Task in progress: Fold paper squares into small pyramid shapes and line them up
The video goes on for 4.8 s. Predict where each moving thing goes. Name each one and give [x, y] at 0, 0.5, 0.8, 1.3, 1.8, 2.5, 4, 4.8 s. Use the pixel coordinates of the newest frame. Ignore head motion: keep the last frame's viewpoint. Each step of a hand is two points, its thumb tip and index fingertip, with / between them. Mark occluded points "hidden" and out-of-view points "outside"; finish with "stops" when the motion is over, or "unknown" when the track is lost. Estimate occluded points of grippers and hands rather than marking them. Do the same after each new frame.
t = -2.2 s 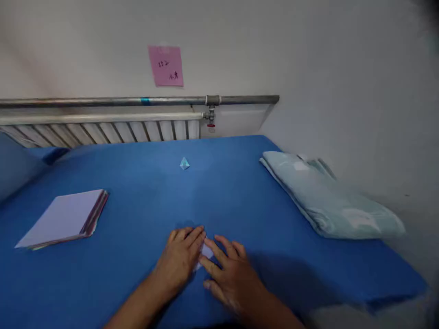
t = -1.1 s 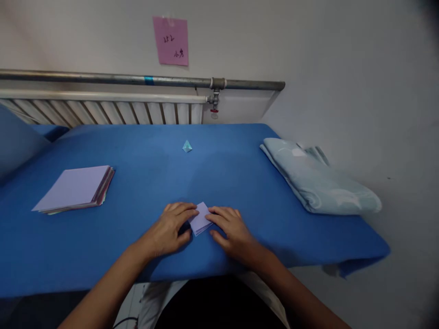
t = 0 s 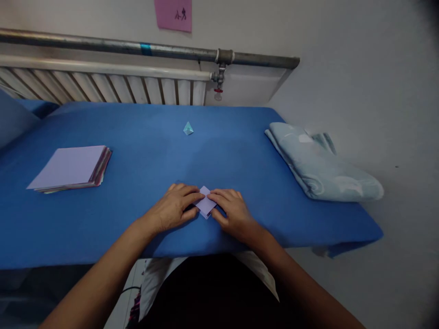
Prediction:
left hand: [197, 208]/[205, 197] [197, 204]/[200, 202] [197, 199]/[197, 201] [197, 195]/[194, 201] stops
right hand: [212, 208]/[204, 197] [216, 203]/[209, 201] [216, 199]/[212, 201] [219, 207]/[211, 196] [217, 210]/[210, 202] [212, 208]/[209, 204] [217, 194]/[219, 200] [218, 194]/[219, 199]

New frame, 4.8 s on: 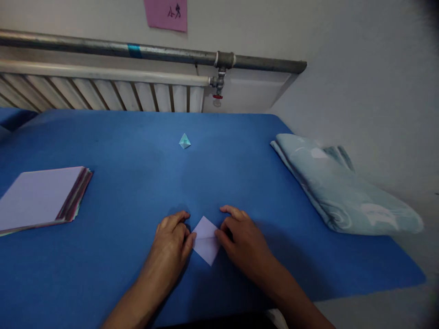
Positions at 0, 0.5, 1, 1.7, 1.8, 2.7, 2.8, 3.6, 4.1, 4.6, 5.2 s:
left hand: [192, 230]/[190, 239] [193, 231]/[190, 238] [193, 232]/[188, 238] [187, 233]/[196, 225] [192, 238]/[212, 231] [197, 247]/[204, 244] [197, 247]/[203, 244] [195, 247]/[206, 241] [196, 247]/[205, 241] [200, 253]/[208, 246] [208, 243]/[210, 241]
right hand: [221, 228]/[222, 236] [221, 227]/[223, 237] [220, 228]/[224, 235] [224, 229]/[230, 232] [224, 230]/[229, 232] [225, 256]/[212, 247] [223, 253]/[212, 244] [220, 255]/[212, 244] [214, 255]/[211, 243] [217, 253]/[213, 258] [228, 243]/[220, 240]

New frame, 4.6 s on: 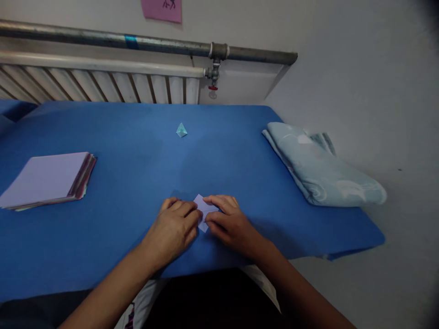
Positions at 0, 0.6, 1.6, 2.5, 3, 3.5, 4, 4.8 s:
left hand: [196, 221]/[203, 217] [202, 213]/[204, 213] [202, 208]/[201, 212] [201, 204]/[201, 208] [200, 204]/[204, 198] [206, 207]/[204, 198] [202, 206]/[202, 198] [205, 203]/[213, 201]
right hand: [210, 221]/[207, 225] [220, 215]/[213, 211] [216, 206]/[215, 209] [217, 204]/[216, 208] [218, 204]/[216, 209] [218, 205]/[218, 207] [222, 206]/[218, 203] [221, 207]/[220, 198]

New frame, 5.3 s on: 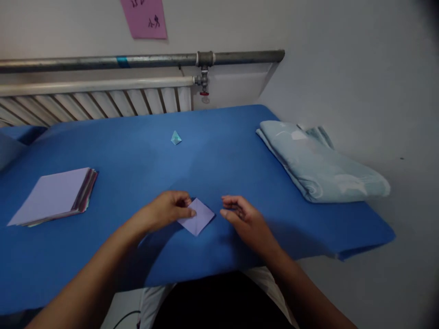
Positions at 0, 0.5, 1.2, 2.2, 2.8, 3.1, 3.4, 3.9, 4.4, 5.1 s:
small folded lavender paper: [197, 217] [193, 218] [196, 229] [194, 221] [193, 221] [193, 221] stops
left hand: [195, 213]/[188, 215] [190, 217]/[186, 209] [186, 234]/[194, 230] [181, 230]/[183, 231] [182, 227]/[181, 232] [182, 227]/[182, 225] [188, 236]/[200, 227] [188, 235]/[200, 225] [188, 235]/[199, 225] [184, 236]/[201, 226]
right hand: [222, 209]/[222, 203] [198, 221]/[197, 211] [205, 234]/[194, 229] [207, 222]/[207, 225] [208, 217]/[207, 223] [207, 217]/[207, 223] [207, 217]/[208, 223] [220, 213]/[216, 215] [210, 248]/[203, 230] [209, 246]/[203, 227]

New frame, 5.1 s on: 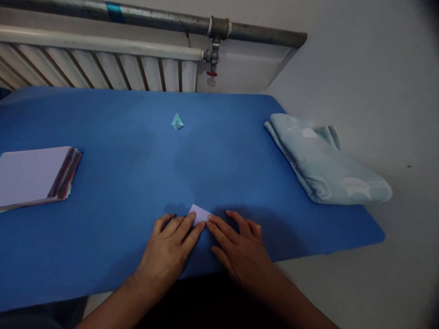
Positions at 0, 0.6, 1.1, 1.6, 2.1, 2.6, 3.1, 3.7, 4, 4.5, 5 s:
small folded lavender paper: [200, 215] [199, 214] [195, 219] [200, 214] [205, 216] [205, 213] [201, 206] [201, 209] [200, 209] [195, 208] [190, 208]
left hand: [186, 233]/[204, 222] [177, 237]/[199, 223] [160, 246]/[181, 226] [204, 239]/[207, 224] [199, 218]/[198, 221] [198, 218]/[202, 215] [191, 213]/[194, 216] [194, 220]/[197, 219] [194, 224]/[196, 218] [192, 217]/[194, 210] [188, 208]/[186, 203]
right hand: [213, 244]/[206, 223] [210, 241]/[205, 221] [211, 243]/[204, 222] [218, 239]/[210, 221] [236, 228]/[230, 213] [234, 227]/[229, 214] [225, 226]/[218, 215] [202, 212]/[201, 210] [201, 215]/[205, 211] [205, 213]/[198, 207] [202, 216]/[192, 209]

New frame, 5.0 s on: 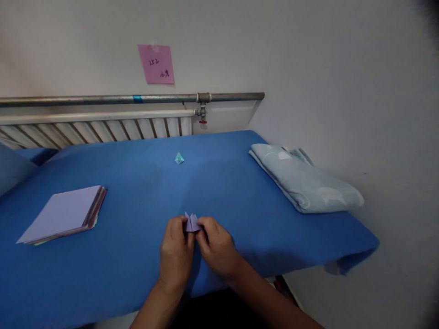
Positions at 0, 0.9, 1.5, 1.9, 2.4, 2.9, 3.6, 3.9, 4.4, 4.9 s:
small folded lavender paper: [192, 223] [192, 224] [193, 225] [190, 231] [192, 236] [191, 243] [190, 237] [192, 236] [197, 235] [196, 244]
left hand: [190, 223]/[189, 219] [187, 228]/[189, 213] [186, 231]/[192, 224] [189, 230]/[183, 225] [191, 229]/[191, 228] [190, 228]/[190, 229] [184, 224]/[182, 231] [187, 223]/[186, 230] [188, 234]/[186, 231] [188, 249]/[188, 235]
right hand: [202, 229]/[194, 224] [201, 226]/[192, 221] [203, 220]/[195, 221] [201, 231]/[192, 220] [195, 233]/[200, 239] [196, 239]/[201, 243] [196, 243]/[199, 254] [196, 243]/[200, 252] [202, 242]/[205, 254] [202, 250]/[195, 252]

